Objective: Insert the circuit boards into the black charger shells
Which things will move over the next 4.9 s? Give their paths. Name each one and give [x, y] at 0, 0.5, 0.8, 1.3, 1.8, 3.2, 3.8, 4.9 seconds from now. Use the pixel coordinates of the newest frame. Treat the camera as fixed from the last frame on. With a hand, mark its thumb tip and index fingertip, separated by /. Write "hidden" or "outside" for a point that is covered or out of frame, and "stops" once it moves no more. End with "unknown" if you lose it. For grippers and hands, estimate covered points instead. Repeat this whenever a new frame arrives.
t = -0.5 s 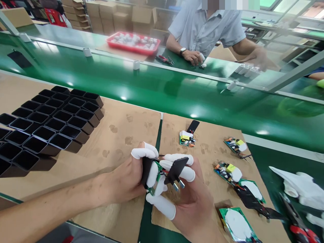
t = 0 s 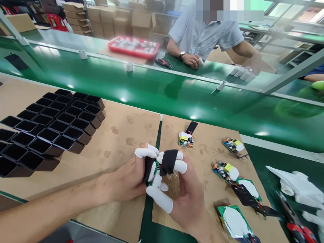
circuit board with black plug cover: [154, 173] [152, 174] [152, 173] [153, 176] [168, 189] [154, 176] [156, 175] [153, 174]
left hand: [160, 184]/[159, 160] [159, 178]/[154, 155] [162, 183]/[155, 153] [155, 179]/[152, 158] [162, 181]/[152, 164] [156, 178]/[155, 162] [152, 177]/[155, 163] [156, 180]/[156, 164]
right hand: [146, 184]/[155, 162] [144, 187]/[152, 163] [142, 183]/[151, 160] [142, 187]/[153, 169] [162, 214]/[181, 174] [147, 197]/[158, 170] [151, 192]/[160, 169] [149, 187]/[156, 166]

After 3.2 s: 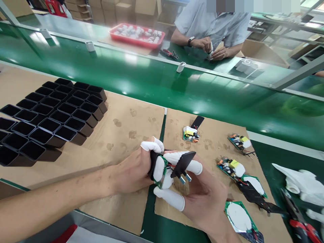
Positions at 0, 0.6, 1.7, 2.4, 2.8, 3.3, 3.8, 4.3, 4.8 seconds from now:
black charger shell: [154, 165] [154, 164] [154, 165] [155, 168] [158, 170] [158, 166] [159, 167] [159, 166] [159, 164]
left hand: [160, 173]/[161, 156] [157, 171]/[160, 157] [160, 175]/[162, 159] [166, 190]/[167, 163] [170, 186]/[165, 161] [170, 185]/[168, 154] [172, 187]/[168, 153] [161, 178]/[169, 154] [172, 182]/[164, 150]
right hand: [152, 192]/[166, 164] [157, 186]/[168, 164] [154, 181]/[163, 160] [156, 178]/[164, 155] [157, 187]/[177, 151] [167, 168]/[176, 150] [165, 169]/[172, 152] [155, 174]/[165, 150] [170, 165]/[171, 154]

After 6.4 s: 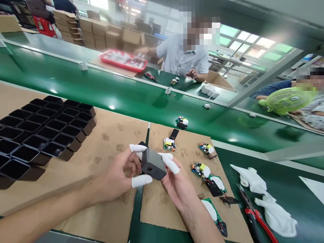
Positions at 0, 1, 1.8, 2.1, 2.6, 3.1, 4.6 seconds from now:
black charger shell: [153, 164] [139, 161] [137, 173] [136, 175] [117, 140] [111, 145] [106, 173]
circuit board with black plug cover: hidden [149, 160] [149, 174] [149, 176] [128, 146] [123, 148] [123, 173]
left hand: [151, 179]/[145, 152] [150, 171]/[147, 152] [151, 173]/[145, 166] [151, 180]/[143, 166] [127, 147]/[122, 141] [122, 149]/[111, 143] [109, 175]/[100, 167]
right hand: [163, 155]/[158, 156] [150, 166]/[148, 165] [149, 182]/[149, 166] [150, 185]/[152, 173] [152, 176]/[155, 159] [152, 174]/[153, 163] [125, 174]/[124, 179]

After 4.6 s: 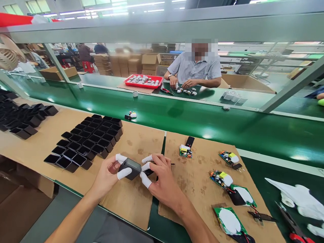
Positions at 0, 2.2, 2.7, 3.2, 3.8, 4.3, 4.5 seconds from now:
black charger shell: [130, 169] hidden [157, 150] [155, 162] [151, 159] [151, 162] [158, 170]
circuit board with black plug cover: [132, 115] [128, 103] [171, 151] [170, 155] [178, 159] [174, 158] [174, 163]
right hand: [144, 173]/[143, 176] [133, 100]/[134, 107] [178, 161]/[181, 149] [183, 178]/[181, 157] [194, 174]/[188, 159] [189, 176]/[183, 158] [189, 186]/[182, 159]

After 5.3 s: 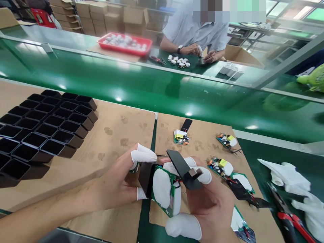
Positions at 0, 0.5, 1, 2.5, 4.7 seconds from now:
circuit board with black plug cover: [165, 190] [162, 187] [160, 185] [179, 191] [170, 192]
left hand: [159, 194]/[158, 164] [160, 196]/[158, 164] [152, 187]/[158, 164] [157, 190]/[156, 160] [156, 190]/[153, 157]
right hand: [162, 239]/[173, 170] [154, 236]/[164, 175] [154, 225]/[166, 167] [181, 225]/[191, 167] [183, 227]/[192, 164]

